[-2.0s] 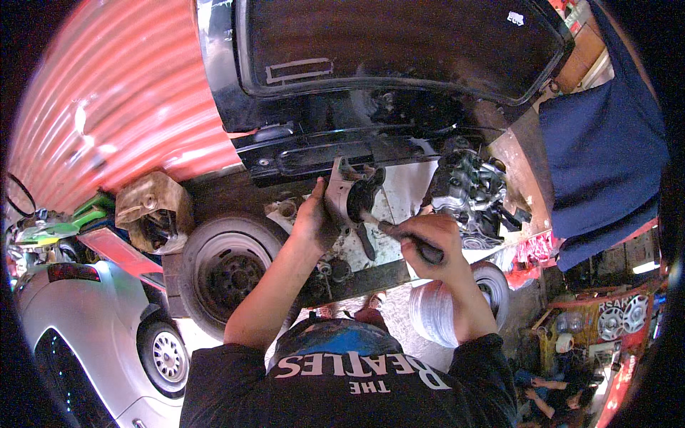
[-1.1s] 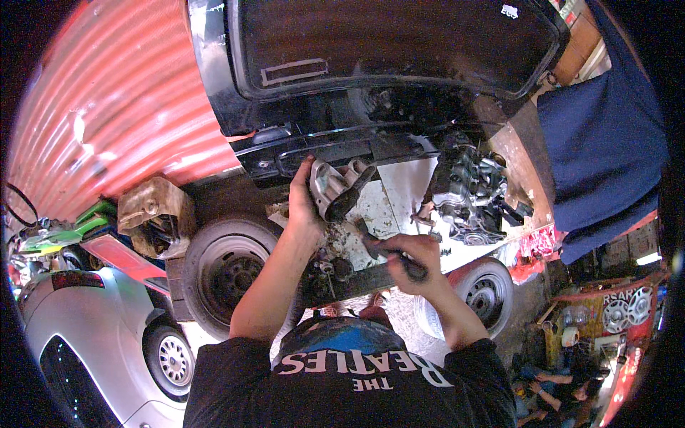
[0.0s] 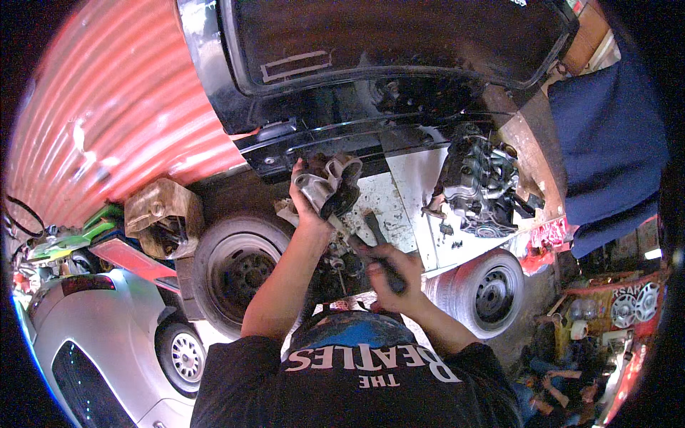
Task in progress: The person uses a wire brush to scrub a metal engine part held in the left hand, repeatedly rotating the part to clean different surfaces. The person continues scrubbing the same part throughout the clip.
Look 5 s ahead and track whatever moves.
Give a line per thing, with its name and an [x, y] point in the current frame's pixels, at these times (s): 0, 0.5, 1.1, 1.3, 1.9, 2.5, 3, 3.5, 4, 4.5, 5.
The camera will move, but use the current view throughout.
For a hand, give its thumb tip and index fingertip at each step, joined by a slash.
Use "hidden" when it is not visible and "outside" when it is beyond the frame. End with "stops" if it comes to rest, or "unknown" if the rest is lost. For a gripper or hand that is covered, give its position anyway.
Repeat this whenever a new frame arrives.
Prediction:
grey metal engine mount: [331, 185] [332, 189] [328, 188] [329, 192] [326, 196] [329, 193] [329, 195] [323, 194] [326, 195] [321, 197] [320, 196]
black-handled wire brush: [368, 251] [378, 236] [402, 228] [391, 247] [383, 244] [385, 252] [394, 248] [392, 247] [396, 243] [395, 251] [396, 255]
left hand: [293, 166]/[325, 151] [294, 171]/[321, 158] [292, 171]/[304, 160] [295, 170]/[298, 160] [288, 173]/[290, 165] [282, 175]/[282, 166] [275, 176]/[282, 164] [266, 179]/[282, 164] [271, 182]/[280, 168] [267, 186]/[269, 168] [264, 187]/[268, 167]
right hand: [383, 259]/[380, 248] [412, 232]/[398, 229] [432, 236]/[414, 234] [405, 258]/[400, 246] [400, 255]/[394, 246] [406, 249]/[402, 242] [399, 260]/[400, 251] [399, 262]/[399, 251] [402, 261]/[402, 251] [404, 262]/[406, 252] [404, 271]/[406, 259]

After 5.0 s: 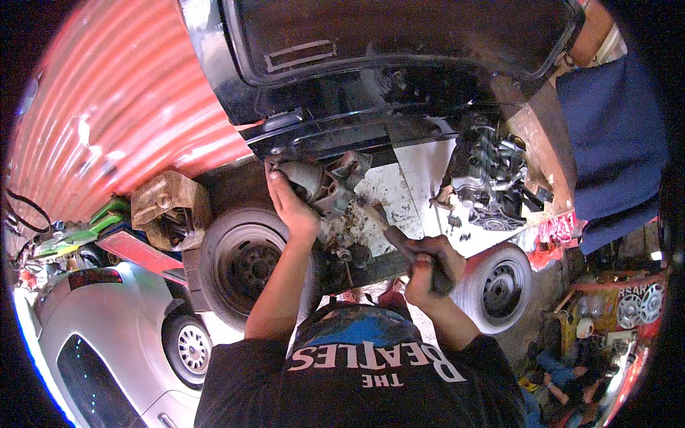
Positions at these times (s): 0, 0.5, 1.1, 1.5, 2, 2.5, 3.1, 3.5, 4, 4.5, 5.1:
grey metal engine mount: [325, 183] [321, 181] [321, 181] [321, 182] [326, 186] [334, 192] [353, 206] stops
black-handled wire brush: [402, 243] [399, 243] [406, 236] [395, 243] [403, 238] [409, 232] [415, 206] [418, 224] [429, 238] [425, 240] [426, 226]
left hand: [269, 174]/[273, 154] [266, 175]/[274, 155] [262, 178]/[275, 155] [265, 177]/[278, 153] [288, 192]/[277, 157] [332, 210]/[319, 173] [360, 230]/[348, 190] [359, 238]/[350, 197] [362, 244]/[349, 198] [364, 238]/[344, 194] [370, 233]/[351, 194]
right hand: [410, 259]/[412, 247] [402, 254]/[406, 248] [412, 253]/[412, 243] [402, 263]/[405, 252] [413, 260]/[414, 247] [423, 242]/[426, 235] [420, 221]/[424, 218] [432, 221]/[435, 218] [438, 242]/[442, 234] [430, 249]/[438, 243] [449, 236]/[446, 236]

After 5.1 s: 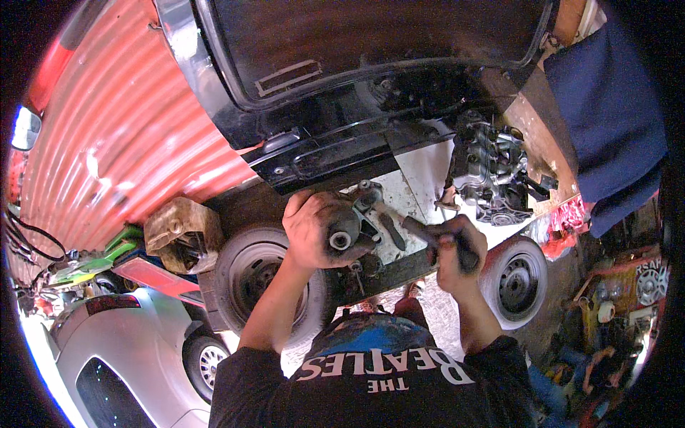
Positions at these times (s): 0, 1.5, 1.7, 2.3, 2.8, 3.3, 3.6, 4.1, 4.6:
grey metal engine mount: [351, 221] [379, 231] [390, 241] [379, 244] [365, 245] [366, 244] [376, 240] [383, 247] [382, 247]
black-handled wire brush: [421, 230] [458, 254] [474, 260] [476, 293] [445, 296] [446, 297] [439, 296] [445, 290] [453, 289]
left hand: [368, 242]/[344, 207] [381, 242]/[353, 218] [393, 249]/[367, 228] [351, 247]/[318, 223] [330, 241]/[295, 227] [313, 230]/[318, 217] [325, 224]/[319, 212] [338, 224]/[343, 214] [336, 226]/[346, 215]
right hand: [444, 237]/[443, 237] [467, 256]/[467, 251] [480, 270]/[479, 267] [493, 299]/[491, 284] [458, 307]/[454, 296] [452, 312]/[451, 298] [451, 307]/[453, 290] [461, 298]/[462, 283] [466, 299]/[464, 287]

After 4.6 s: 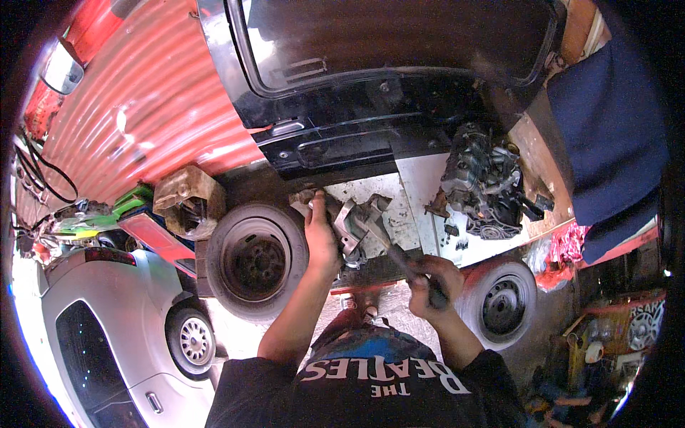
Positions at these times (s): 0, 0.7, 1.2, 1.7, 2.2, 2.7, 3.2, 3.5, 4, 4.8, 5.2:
grey metal engine mount: [353, 224] [334, 219] [341, 218] [337, 213] [336, 204] [324, 193] [318, 182] [319, 180] [321, 178] [323, 182] [319, 188]
black-handled wire brush: [405, 262] [403, 268] [403, 255] [400, 264] [382, 254] [363, 226] [353, 215] [360, 213] [366, 205] [362, 216] [372, 229]
left hand: [313, 196]/[326, 192] [292, 193]/[304, 189] [301, 192]/[309, 188] [296, 188]/[308, 184] [297, 176]/[309, 175] [289, 164]/[304, 161] [282, 156]/[296, 157] [285, 153]/[296, 154] [286, 149]/[296, 148] [287, 154]/[303, 153] [287, 159]/[304, 159]
right hand: [416, 274]/[418, 264] [406, 281]/[412, 270] [409, 273]/[412, 267] [405, 272]/[411, 264] [387, 260]/[394, 251] [374, 240]/[385, 236] [366, 228]/[378, 227] [365, 223]/[378, 222] [378, 213]/[387, 213] [369, 225]/[381, 227] [367, 241]/[381, 236]

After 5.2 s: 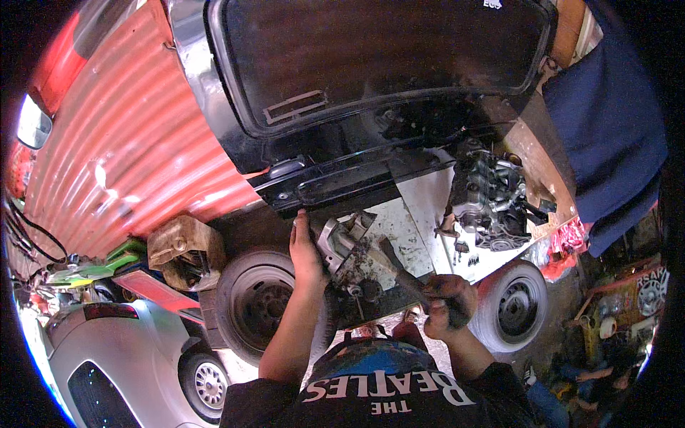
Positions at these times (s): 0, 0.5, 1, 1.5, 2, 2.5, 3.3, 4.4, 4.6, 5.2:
grey metal engine mount: [339, 240] [351, 242] [354, 242] [353, 242] [354, 243] [347, 236] [339, 230] [333, 242] [340, 244] [357, 250]
black-handled wire brush: [413, 286] [422, 269] [414, 255] [409, 251] [408, 251] [414, 272] [402, 278] [407, 283] [400, 278] [429, 243]
left hand: [300, 213]/[317, 208] [312, 212]/[326, 211] [314, 215]/[332, 211] [318, 212]/[338, 211] [319, 212]/[338, 213] [308, 210]/[321, 207] [297, 207]/[306, 203] [327, 243]/[311, 222] [344, 252]/[327, 235] [364, 276]/[350, 248]
right hand: [411, 301]/[421, 291] [419, 286]/[425, 280] [410, 280]/[418, 276] [414, 273]/[418, 266] [411, 270]/[421, 263] [417, 281]/[426, 276] [407, 285]/[414, 278] [422, 294]/[428, 280] [414, 294]/[422, 287] [436, 257]/[441, 256]

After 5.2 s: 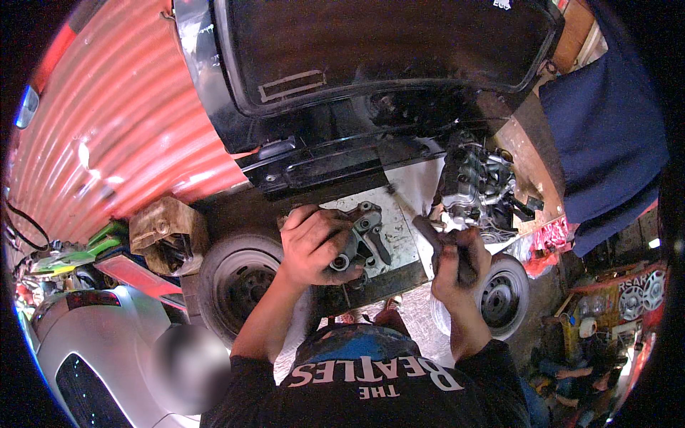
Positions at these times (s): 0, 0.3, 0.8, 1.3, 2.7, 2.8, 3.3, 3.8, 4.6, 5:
grey metal engine mount: [354, 235] [357, 235] [346, 233] [344, 233] [352, 213] [358, 210] [361, 185] [323, 211] [319, 214] [332, 209]
black-handled wire brush: [428, 232] [419, 249] [419, 266] [419, 262] [404, 216] [401, 216] [405, 193] [401, 240] [420, 219] [408, 243]
left hand: [360, 263]/[349, 233] [360, 264]/[350, 236] [352, 249]/[335, 226] [351, 250]/[331, 225] [352, 241]/[336, 211] [355, 242]/[346, 213] [337, 209]/[307, 178] [277, 203]/[311, 188] [277, 200]/[308, 181] [297, 194]/[320, 183]
right hand: [435, 247]/[439, 246] [433, 252]/[439, 250] [430, 276]/[438, 267] [422, 267]/[432, 259] [397, 231]/[402, 219] [390, 226]/[397, 213] [389, 219]/[395, 206] [393, 274]/[400, 242] [420, 232]/[421, 227] [404, 260]/[406, 248]

